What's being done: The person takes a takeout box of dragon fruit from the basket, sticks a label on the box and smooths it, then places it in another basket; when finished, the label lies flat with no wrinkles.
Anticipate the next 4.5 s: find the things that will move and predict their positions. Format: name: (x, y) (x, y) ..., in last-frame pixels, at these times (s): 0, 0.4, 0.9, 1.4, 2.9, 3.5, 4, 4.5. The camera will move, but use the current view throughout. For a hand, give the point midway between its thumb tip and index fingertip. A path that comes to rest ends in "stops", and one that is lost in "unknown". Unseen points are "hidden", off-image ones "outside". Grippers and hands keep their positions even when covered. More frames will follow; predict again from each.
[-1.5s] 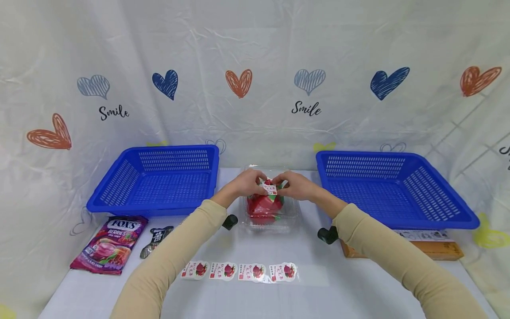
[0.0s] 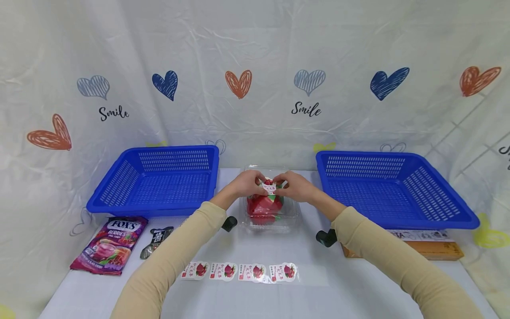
clear plastic takeout box of dragon fruit: (267, 204) (267, 204) (267, 204) (267, 204) (266, 201) (266, 200) (268, 194) (269, 192)
left hand: (273, 189) (274, 187) (263, 190) (260, 190) (257, 193) (255, 191) (256, 185) (258, 185)
right hand: (280, 189) (284, 190) (292, 188) (293, 191) (289, 197) (290, 194) (294, 187) (297, 187)

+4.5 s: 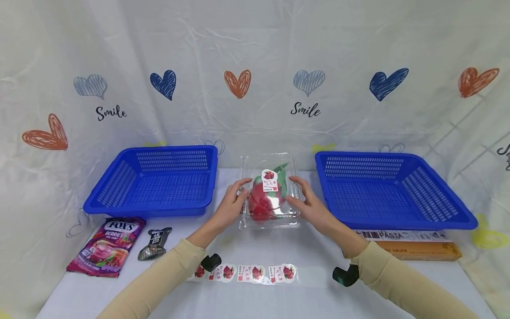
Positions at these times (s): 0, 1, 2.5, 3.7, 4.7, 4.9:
clear plastic takeout box of dragon fruit: (269, 192) (298, 178) (372, 157) (390, 185) (381, 191) (379, 191)
white dragon fruit label sticker: (269, 181) (300, 163) (383, 138) (395, 172) (382, 178) (381, 179)
left hand: (257, 185) (268, 175) (339, 196) stops
right hand: (296, 187) (329, 169) (421, 151) (428, 177) (413, 178) (410, 180)

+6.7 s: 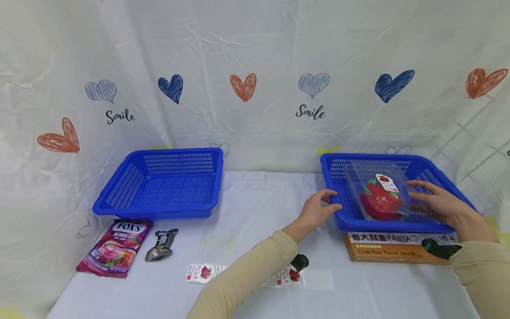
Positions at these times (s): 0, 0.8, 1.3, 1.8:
left hand: (346, 200) (347, 201) (336, 195) unknown

